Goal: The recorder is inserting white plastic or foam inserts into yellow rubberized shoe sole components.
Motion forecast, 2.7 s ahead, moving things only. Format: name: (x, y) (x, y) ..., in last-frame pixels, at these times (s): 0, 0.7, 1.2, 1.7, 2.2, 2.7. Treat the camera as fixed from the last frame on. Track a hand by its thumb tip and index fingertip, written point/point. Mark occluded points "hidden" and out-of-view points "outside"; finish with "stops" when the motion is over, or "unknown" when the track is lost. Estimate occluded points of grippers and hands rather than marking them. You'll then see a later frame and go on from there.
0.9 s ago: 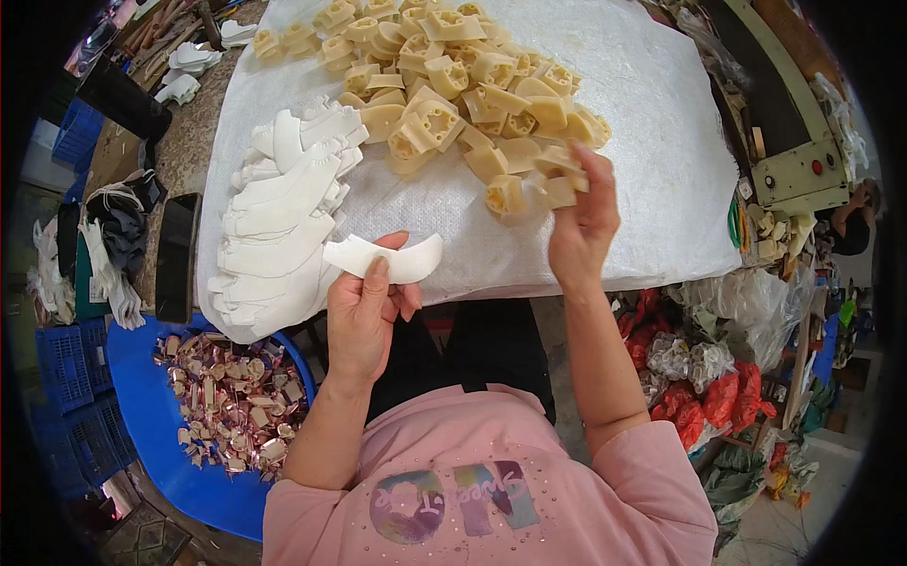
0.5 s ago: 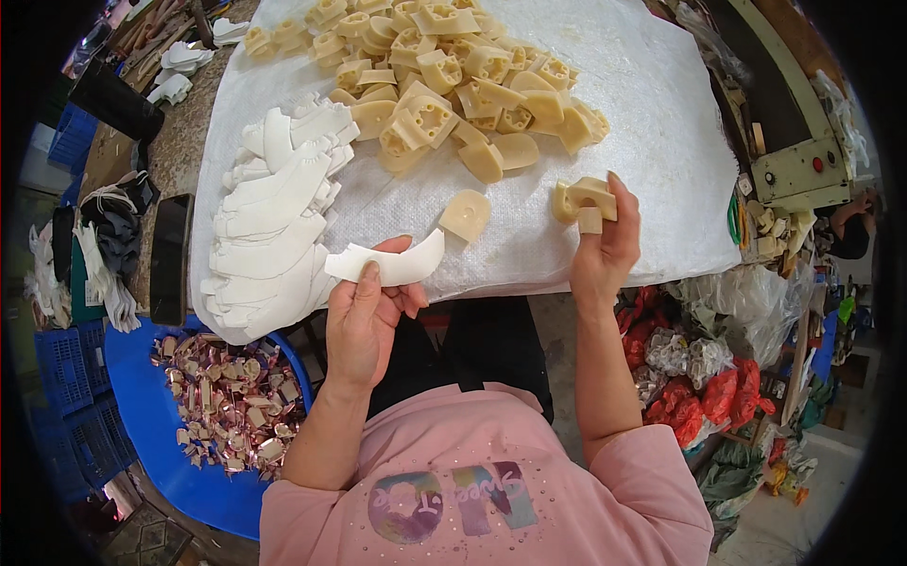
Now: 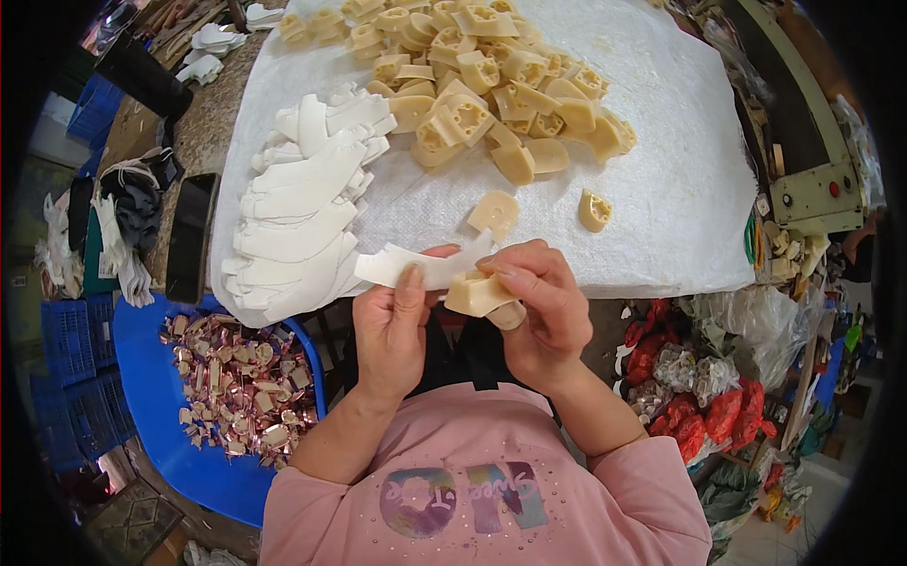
white curved strip: (424, 267) (411, 288) (424, 285) (455, 293) (463, 306) (464, 321)
yellow plastic heel block: (483, 297) (463, 302) (459, 287) (463, 298) (485, 320) (484, 335)
left hand: (410, 271)/(447, 250) (422, 289)/(458, 267) (414, 286)/(426, 271) (449, 302)/(449, 282) (462, 312)/(460, 299) (468, 317)/(457, 318)
right hand: (492, 297)/(499, 273) (477, 305)/(472, 289) (483, 307)/(471, 291) (489, 318)/(478, 309) (488, 322)/(477, 305) (468, 334)/(467, 319)

